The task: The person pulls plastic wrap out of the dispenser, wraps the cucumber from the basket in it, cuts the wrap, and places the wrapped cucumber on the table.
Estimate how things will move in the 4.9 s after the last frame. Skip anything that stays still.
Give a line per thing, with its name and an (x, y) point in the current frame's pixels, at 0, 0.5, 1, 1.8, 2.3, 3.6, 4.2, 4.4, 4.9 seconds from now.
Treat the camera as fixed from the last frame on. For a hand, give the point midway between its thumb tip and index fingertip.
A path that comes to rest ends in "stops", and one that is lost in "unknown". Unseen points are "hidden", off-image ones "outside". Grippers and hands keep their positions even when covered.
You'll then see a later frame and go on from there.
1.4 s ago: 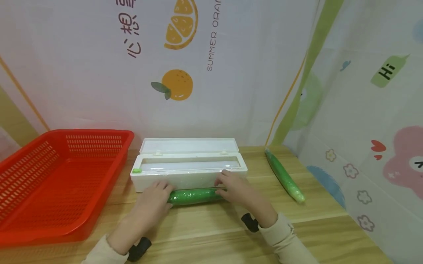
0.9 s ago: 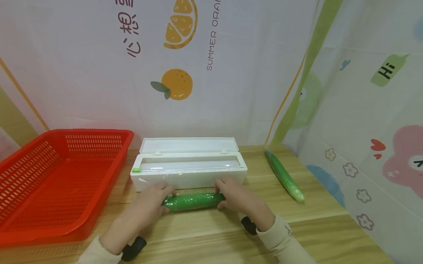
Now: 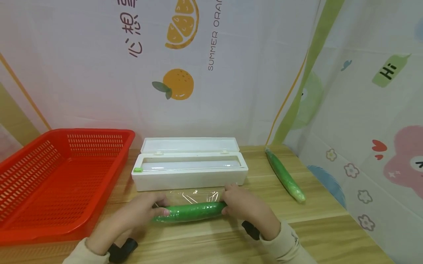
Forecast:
plastic-wrapped green cucumber: (190, 212) (189, 210) (191, 208) (191, 203) (191, 201) (193, 184) stops
left hand: (167, 214) (167, 209) (165, 205) (165, 204) (162, 205) (157, 180) (157, 170) (154, 172) (150, 173)
right hand: (220, 211) (220, 206) (217, 206) (218, 202) (219, 202) (224, 184) (229, 179) (229, 180) (227, 178)

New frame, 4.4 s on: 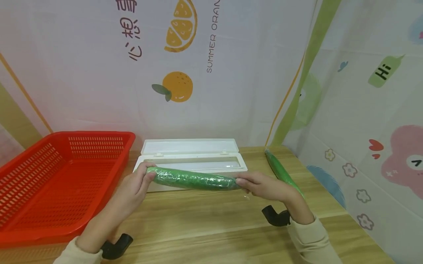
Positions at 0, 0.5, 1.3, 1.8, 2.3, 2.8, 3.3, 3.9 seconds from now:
plastic-wrapped green cucumber: (194, 180) (193, 181) (194, 170) (197, 172) (203, 176) (216, 161) (268, 155) (268, 166)
left hand: (154, 173) (150, 174) (153, 165) (152, 168) (155, 174) (161, 177) (169, 183) (170, 183)
right hand: (228, 181) (226, 178) (231, 170) (230, 174) (231, 181) (242, 171) (272, 169) (274, 182)

